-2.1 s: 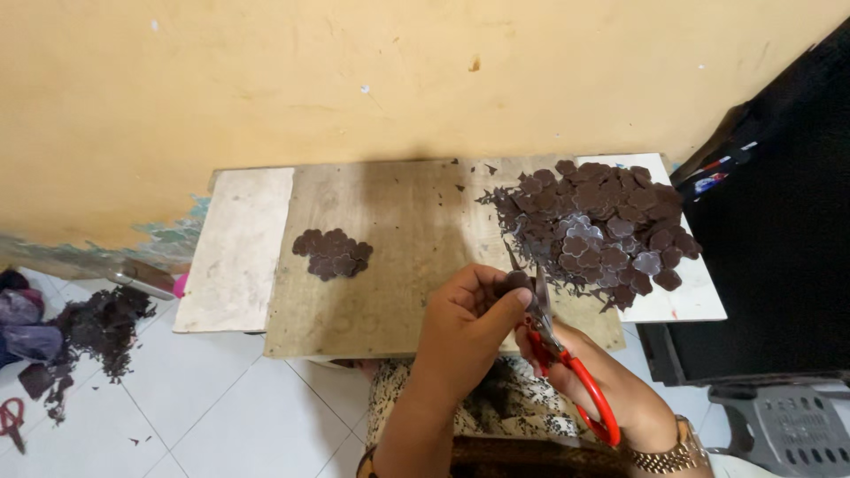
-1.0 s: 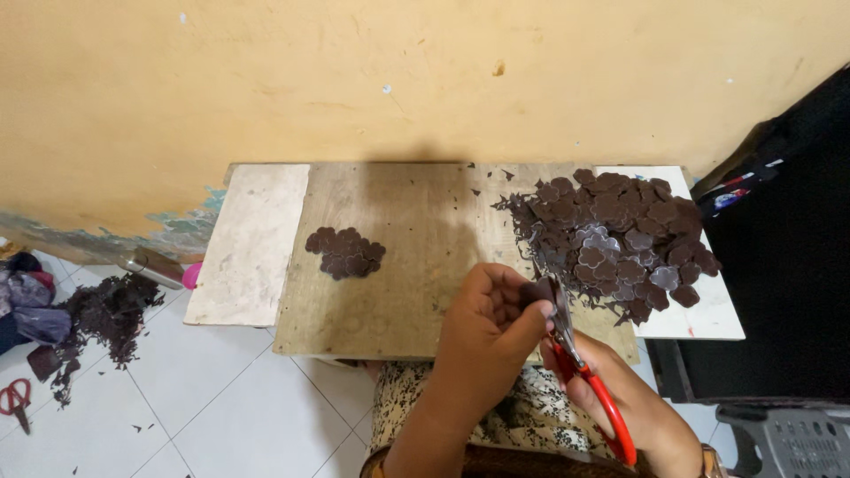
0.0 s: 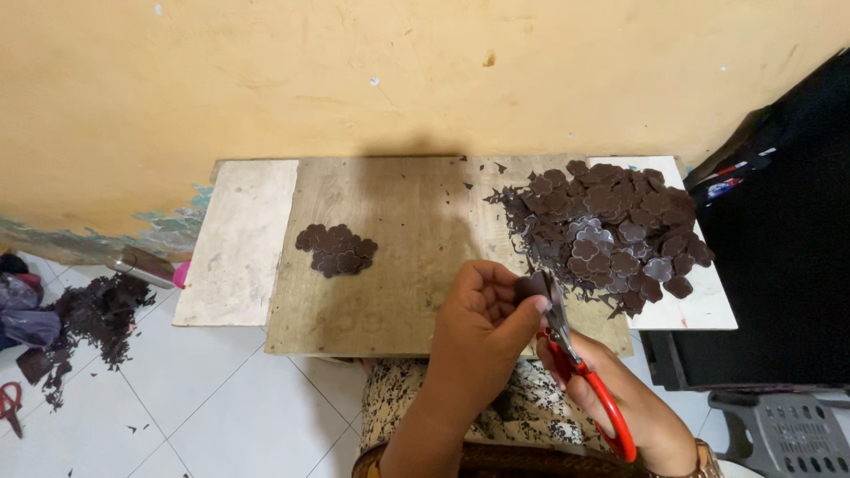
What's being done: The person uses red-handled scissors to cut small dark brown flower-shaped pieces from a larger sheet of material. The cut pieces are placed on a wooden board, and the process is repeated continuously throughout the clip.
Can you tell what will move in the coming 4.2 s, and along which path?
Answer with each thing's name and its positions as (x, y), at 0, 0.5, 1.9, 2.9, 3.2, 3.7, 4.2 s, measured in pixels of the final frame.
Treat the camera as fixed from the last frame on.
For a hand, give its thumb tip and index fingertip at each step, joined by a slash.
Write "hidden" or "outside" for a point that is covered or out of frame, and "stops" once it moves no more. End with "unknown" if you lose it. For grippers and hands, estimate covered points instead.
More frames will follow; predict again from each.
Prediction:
red-handled scissors: (571, 356) (562, 354) (558, 353) (549, 346) (545, 342) (511, 336) (508, 334)
dark brown flower piece: (533, 288) (521, 292) (522, 290) (516, 288) (514, 281) (495, 283) (491, 286)
left hand: (539, 303)/(516, 283) (528, 304)/(508, 286) (524, 299)/(519, 291) (511, 292)/(511, 290) (506, 285)/(507, 286) (491, 290)/(485, 294) (486, 291)/(487, 300)
right hand: (578, 371)/(541, 359) (567, 370)/(545, 374) (565, 366)/(519, 347) (559, 365)/(512, 334) (544, 349)/(505, 343) (504, 346)/(485, 338) (503, 346)/(480, 345)

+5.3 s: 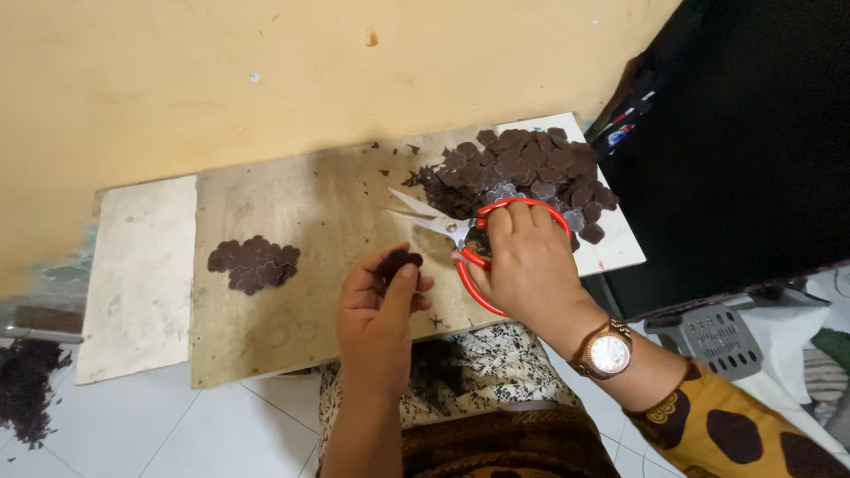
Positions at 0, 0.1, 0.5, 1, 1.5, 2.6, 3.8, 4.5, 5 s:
red-handled scissors: (471, 239) (464, 239) (453, 242) (495, 291) (496, 326) (512, 324) (492, 351) (502, 352) (531, 340)
dark brown flower piece: (402, 263) (402, 261) (416, 260) (439, 254) (445, 268) (465, 272) hidden hidden hidden
left hand: (408, 268)/(407, 249) (410, 269)/(406, 244) (417, 271)/(392, 263) (435, 267)/(429, 257) (452, 280)/(437, 261) (460, 287)/(457, 277) (299, 255)/(212, 246) (407, 266)/(356, 234) (519, 243)/(496, 225)
right hand: (461, 257)/(498, 221) (459, 263)/(489, 226) (457, 259)/(475, 233) (486, 298)/(473, 316) (496, 338)/(463, 329) (528, 328)/(496, 361) (476, 358)/(476, 334) (491, 358)/(481, 367) (523, 337)/(502, 345)

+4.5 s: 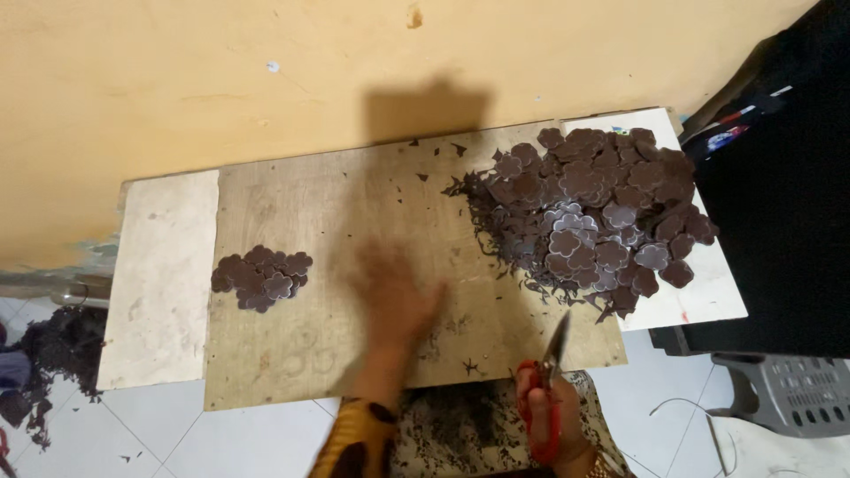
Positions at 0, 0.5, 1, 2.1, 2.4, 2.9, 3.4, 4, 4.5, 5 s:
red-handled scissors: (546, 378) (582, 371) (571, 351) (726, 332) (747, 337) (617, 336) (583, 373) (588, 389) (590, 391) (583, 398)
dark brown flower piece: hidden hidden (541, 237) (572, 307) (555, 310) (520, 307) (528, 308) (528, 322) (524, 329) (514, 338)
left hand: (444, 269)/(391, 230) (578, 254)/(553, 230) (534, 243)/(529, 230) (544, 346)/(534, 291) (540, 332)/(535, 311) (527, 314)/(532, 301) (539, 325)/(529, 292) (544, 343)/(528, 302) (538, 352)/(519, 308) (531, 360)/(497, 309)
right hand: (532, 385)/(519, 390) (572, 367)/(547, 370) (545, 337)/(529, 351) (597, 330)/(628, 330) (614, 330)/(637, 331) (548, 360)/(560, 352) (556, 416)/(547, 368) (587, 429)/(550, 377) (597, 429)/(549, 381) (594, 438)/(562, 417)

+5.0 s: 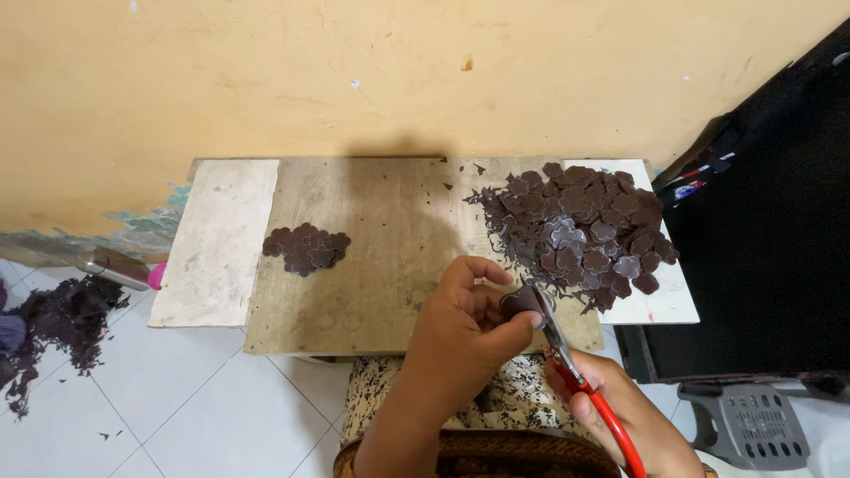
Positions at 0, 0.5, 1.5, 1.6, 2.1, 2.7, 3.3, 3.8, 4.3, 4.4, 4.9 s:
dark brown flower piece: (521, 304) (522, 309) (531, 313) (535, 317) (534, 317) (542, 323) (556, 328) (554, 325) (542, 318) (539, 313) (528, 309)
left hand: (533, 319)/(509, 283) (525, 323)/(495, 286) (536, 318)/(522, 302) (538, 323)/(527, 309) (539, 323)/(527, 312) (542, 329)/(539, 320) (551, 330)/(539, 325) (549, 327)/(538, 322) (539, 318)/(531, 310) (538, 314)/(534, 305) (534, 311)/(530, 309)
right hand: (576, 389)/(549, 392) (568, 390)/(564, 405) (583, 389)/(537, 377) (587, 391)/(544, 381) (584, 395)/(542, 391) (599, 394)/(540, 373) (589, 394)/(544, 378) (579, 384)/(547, 383) (570, 376)/(560, 390) (571, 372)/(562, 389) (560, 376)/(559, 393)

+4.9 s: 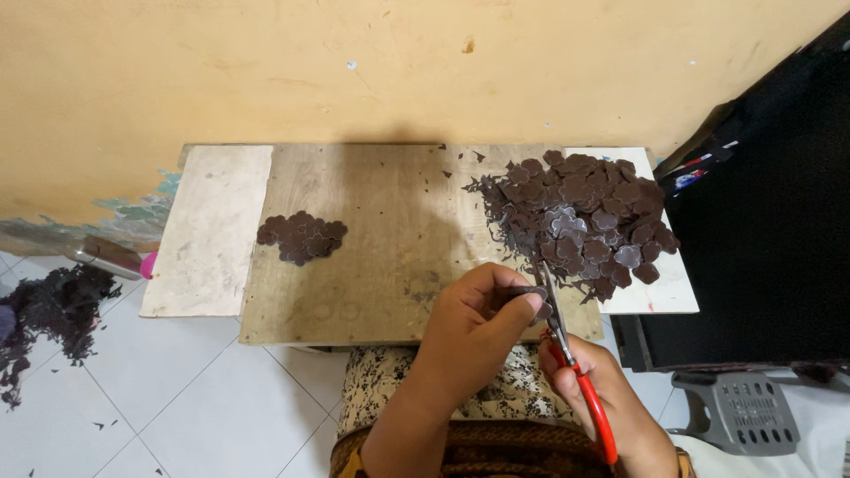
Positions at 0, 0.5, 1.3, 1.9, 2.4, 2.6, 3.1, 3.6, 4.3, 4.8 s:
dark brown flower piece: (529, 299) (521, 303) (515, 301) (513, 292) (531, 273) (531, 278) (529, 279) (520, 281) (524, 282) (518, 288)
left hand: (535, 301)/(530, 298) (530, 303)/(528, 301) (526, 305)/(525, 301) (528, 302)/(525, 296) (527, 284)/(520, 282) (527, 286)/(521, 287) (527, 288)/(522, 284) (526, 296)/(516, 267) (533, 298)/(517, 275) (524, 302)/(505, 272)
right hand: (560, 365)/(558, 383) (559, 361)/(553, 381) (564, 371)/(541, 383) (556, 363)/(552, 382) (561, 355)/(543, 375) (566, 356)/(537, 374) (562, 353)/(534, 371) (560, 367)/(530, 371) (564, 361)/(539, 376) (558, 367)/(550, 384)

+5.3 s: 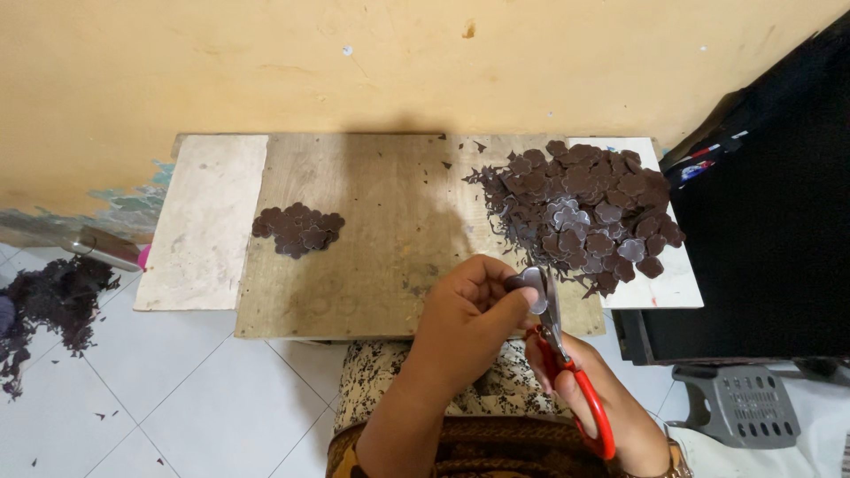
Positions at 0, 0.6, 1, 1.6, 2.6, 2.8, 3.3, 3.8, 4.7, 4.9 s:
dark brown flower piece: (527, 287) (533, 294) (532, 293) (541, 298) (533, 303) (529, 300) (522, 291) stops
left hand: (531, 298)/(521, 288) (536, 304)/(535, 300) (535, 301)/(537, 297) (544, 306)/(539, 299) (540, 310)/(529, 301) (537, 307)/(526, 298) (528, 301)/(529, 300) (529, 301)/(532, 300) (526, 309)/(531, 307) (529, 302)/(532, 298)
right hand: (565, 366)/(531, 370) (570, 370)/(533, 376) (572, 363)/(528, 366) (578, 361)/(529, 357) (565, 361)/(553, 378) (564, 359)/(553, 378) (568, 365)/(533, 370) (564, 364)/(533, 371) (565, 366)/(542, 384) (565, 361)/(545, 383)

